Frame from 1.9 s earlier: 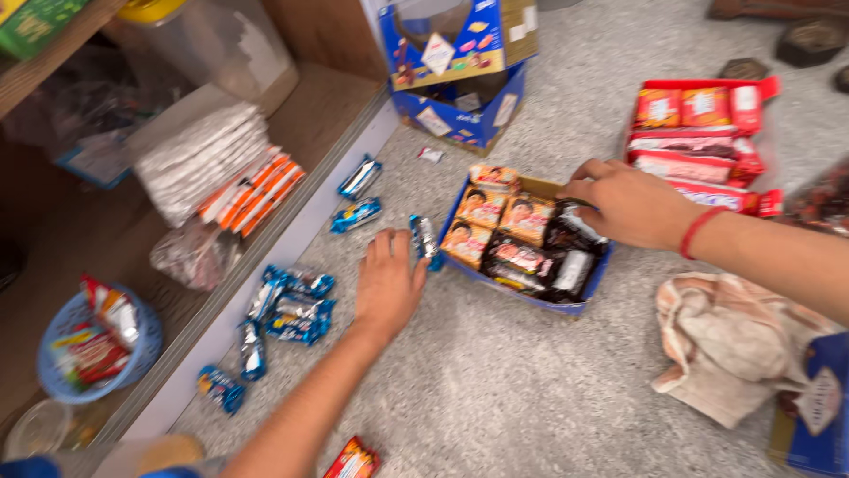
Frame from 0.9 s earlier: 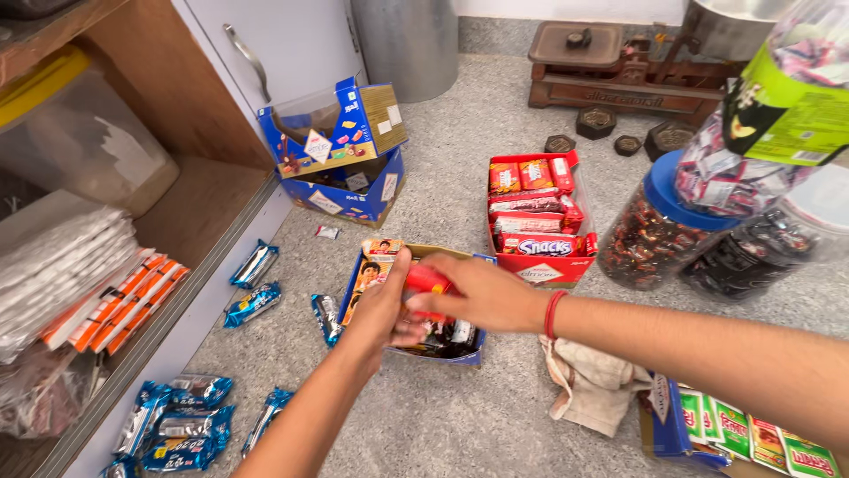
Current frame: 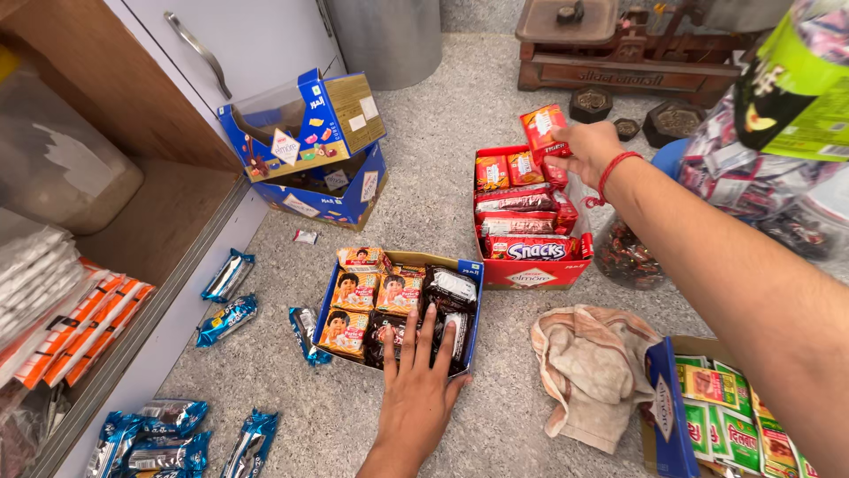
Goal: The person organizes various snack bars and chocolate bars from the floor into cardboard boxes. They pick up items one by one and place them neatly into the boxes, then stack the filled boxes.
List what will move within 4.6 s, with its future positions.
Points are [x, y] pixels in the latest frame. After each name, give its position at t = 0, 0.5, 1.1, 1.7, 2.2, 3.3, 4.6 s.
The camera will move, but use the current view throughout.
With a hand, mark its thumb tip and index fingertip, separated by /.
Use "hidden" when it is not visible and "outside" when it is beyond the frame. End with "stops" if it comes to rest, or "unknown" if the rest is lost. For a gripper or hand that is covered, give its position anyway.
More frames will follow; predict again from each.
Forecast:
small red-orange snack packet: [544, 131] [526, 158] [522, 164] [522, 164] [522, 164] hidden hidden
blue box of orange and dark biscuit packs: [399, 309] [399, 309] [399, 309] [399, 309] [404, 313] [488, 188] [537, 173]
left hand: [470, 376]/[450, 323] [471, 377]/[449, 326] [471, 378]/[449, 327] [450, 382]/[451, 330] [444, 371]/[394, 317] [518, 241]/[500, 217] [416, 331]/[400, 325]
right hand: [555, 129]/[555, 131] [537, 165]/[548, 166] [541, 184]/[541, 166] [480, 276]/[470, 261] [481, 279]/[480, 267] [582, 136]/[572, 130] [456, 306]/[454, 291]

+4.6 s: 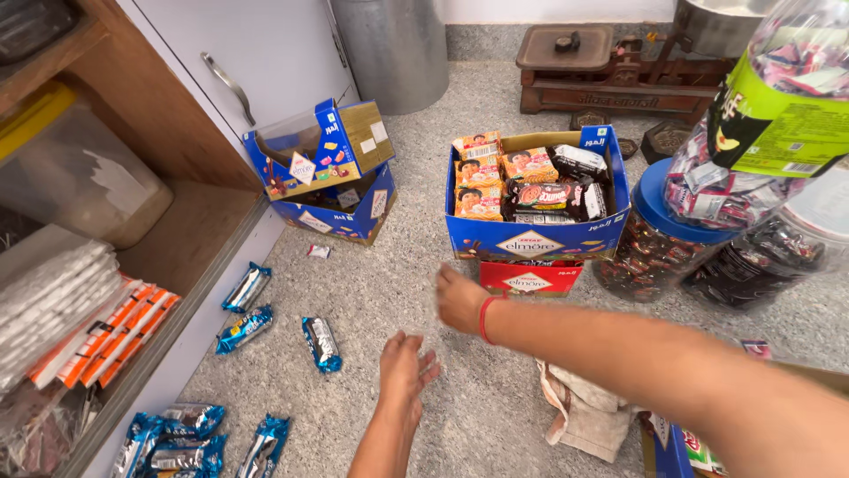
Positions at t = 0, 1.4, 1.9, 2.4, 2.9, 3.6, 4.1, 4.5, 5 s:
empty blue cardboard box with clear window: [318, 150] [286, 168] [349, 291] [419, 382] [429, 381] [429, 381] [429, 381] [429, 381] [430, 374]
blue and silver cookie packet: [321, 344] [321, 344] [321, 344] [321, 344] [321, 344] [312, 327] [380, 295] [428, 353] [419, 270]
blue and silver cookie packet: [265, 446] [265, 446] [265, 446] [265, 446] [262, 437] [264, 414] [325, 338] [383, 366] [370, 255]
left hand: [418, 340]/[404, 334] [335, 388]/[348, 379] [260, 322]/[287, 322] [333, 414]/[330, 376] [263, 469]/[247, 424] [281, 437]/[248, 412] [335, 313]/[321, 323] [373, 324]/[392, 332] [359, 353]/[360, 341]
right hand: [457, 317]/[455, 303] [328, 173]/[335, 149] [417, 308]/[410, 284] [504, 415]/[510, 389] [336, 355]/[332, 327] [309, 341]/[295, 310] [353, 305]/[365, 294] [373, 359]/[385, 350] [372, 262]/[385, 237]

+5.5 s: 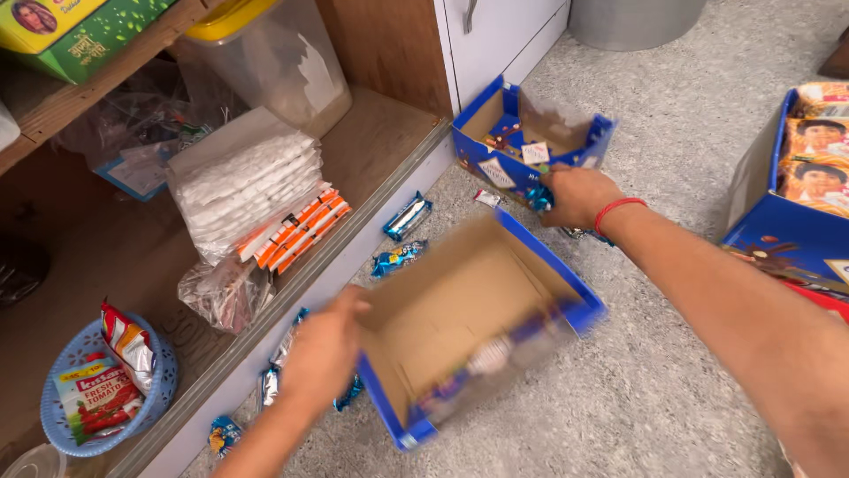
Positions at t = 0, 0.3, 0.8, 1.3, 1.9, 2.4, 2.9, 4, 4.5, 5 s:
empty blue cardboard box with clear window: [471, 325] [432, 181] [408, 93] [428, 147] [541, 229] stops
torn blue cardboard box: [531, 143] [581, 190] [572, 172] [532, 356] [593, 433] [596, 410] [621, 420] [608, 417] stops
blue and silver cookie packet: [584, 231] hidden hidden hidden hidden [655, 451] [590, 413] [545, 421] stops
blue and silver cookie packet: [540, 199] [548, 245] [537, 198] [654, 437] outside [595, 429] [546, 406] [513, 414] stops
blue and silver cookie packet: [291, 337] [291, 337] [291, 337] [291, 337] [291, 337] [291, 337] [291, 337] [291, 337] [344, 310] [404, 280]
left hand: [352, 321]/[362, 298] [312, 222]/[307, 225] [282, 207]/[293, 211] [329, 178]/[328, 181] [497, 270]/[480, 276] [489, 355]/[490, 350] [511, 365]/[483, 329] [366, 325]/[377, 308] [295, 337]/[291, 320] [422, 293]/[393, 281]
right hand: [544, 227]/[546, 195] [555, 268]/[555, 239] [538, 219]/[539, 192] [663, 421]/[618, 397] outside [563, 391]/[575, 385] [566, 392]/[581, 350] [528, 341]/[535, 337] [479, 348]/[479, 347] [466, 303]/[474, 302]

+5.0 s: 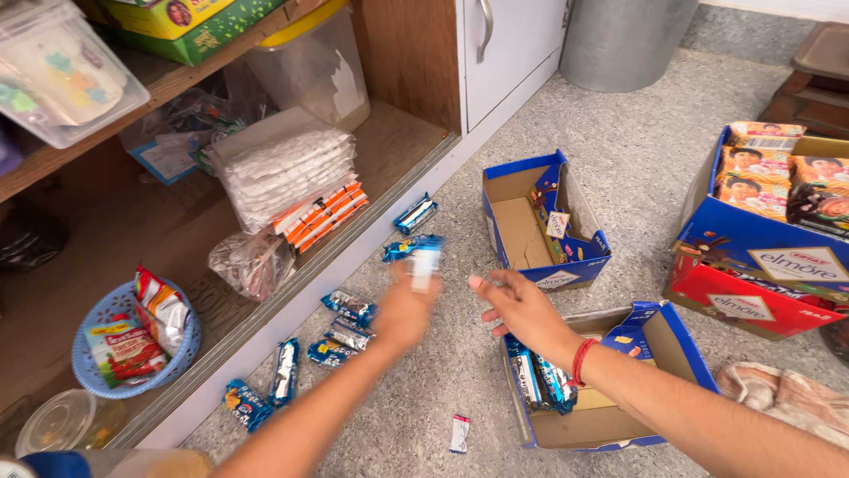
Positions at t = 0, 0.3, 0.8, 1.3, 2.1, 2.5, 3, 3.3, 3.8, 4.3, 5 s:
blue and silver cookie packet: [424, 264] [543, 294] [582, 368] [581, 371] [592, 371] stops
blue and silver cookie packet: [330, 353] [330, 353] [352, 361] [441, 342] [624, 374] [605, 370] [602, 363] [625, 371] stops
blue and silver cookie packet: [350, 335] [350, 335] [350, 335] [350, 335] [350, 335] [350, 335] [350, 335] [350, 335] [380, 340] [431, 305] [566, 332]
blue and silver cookie packet: [349, 307] [349, 307] [349, 307] [349, 307] [349, 307] [349, 307] [349, 307] [349, 307] [336, 311] [424, 295] [648, 369]
left hand: [438, 279]/[409, 270] [492, 321]/[467, 321] [327, 367]/[332, 345] [450, 344]/[434, 345] [513, 331]/[497, 307] [497, 355]/[491, 313] [510, 346]/[490, 305] [459, 318]/[442, 289] [359, 341]/[368, 299] [428, 328]/[410, 283] [581, 329]/[565, 335]
right hand: [480, 285]/[485, 287] [533, 281]/[539, 297] [563, 352]/[594, 343] [572, 348]/[580, 332] [598, 371]/[614, 357] [600, 384]/[605, 349] [591, 371]/[610, 359] [552, 311]/[566, 303] [519, 315]/[523, 310] [529, 308]/[532, 302] [625, 375]/[643, 363]

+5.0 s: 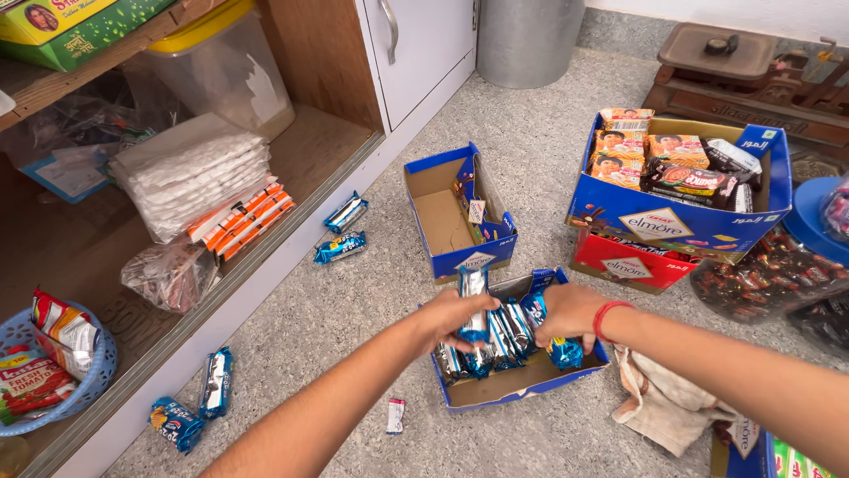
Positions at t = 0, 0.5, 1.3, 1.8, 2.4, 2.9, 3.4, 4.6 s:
blue and silver cookie packet: [474, 303] [481, 329] [482, 385] [481, 388] [488, 390] stops
blue and silver cookie packet: [216, 382] [216, 382] [216, 382] [216, 382] [216, 382] [293, 339] [468, 261] [552, 371]
blue and silver cookie packet: [176, 424] [176, 424] [176, 424] [176, 424] [197, 422] [265, 366] [431, 276] [468, 335]
left hand: [498, 302]/[489, 311] [504, 313]/[504, 325] [443, 308]/[414, 294] [432, 300]/[414, 297] [231, 386]/[194, 383] [313, 350]/[284, 335] [484, 306]/[458, 284] [487, 345]/[491, 323]
right hand: [542, 341]/[558, 329] [525, 303]/[533, 301] [498, 401]/[482, 378] [490, 377]/[498, 357] [451, 323]/[457, 319] [438, 308]/[444, 306] [463, 280]/[467, 279] [579, 366]/[559, 358]

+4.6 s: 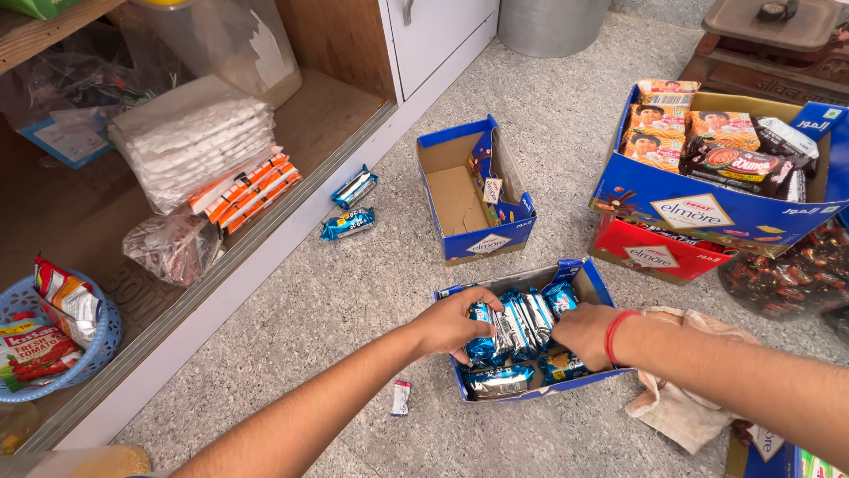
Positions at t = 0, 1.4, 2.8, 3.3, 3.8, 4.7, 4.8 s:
blue and silver cookie packet: [482, 332] [481, 336] [480, 333] [479, 332] [481, 331] [464, 327] [459, 329]
left hand: [495, 334]/[500, 311] [493, 335]/[499, 310] [491, 331]/[498, 307] [492, 333]/[498, 308] [494, 332]/[499, 306] [438, 306]/[433, 299] [436, 308]/[436, 298]
right hand: [589, 357]/[569, 348] [592, 294]/[565, 289] [572, 354]/[540, 296] [594, 350]/[559, 304] [593, 343]/[552, 297] [454, 343]/[476, 316] [452, 346]/[470, 314]

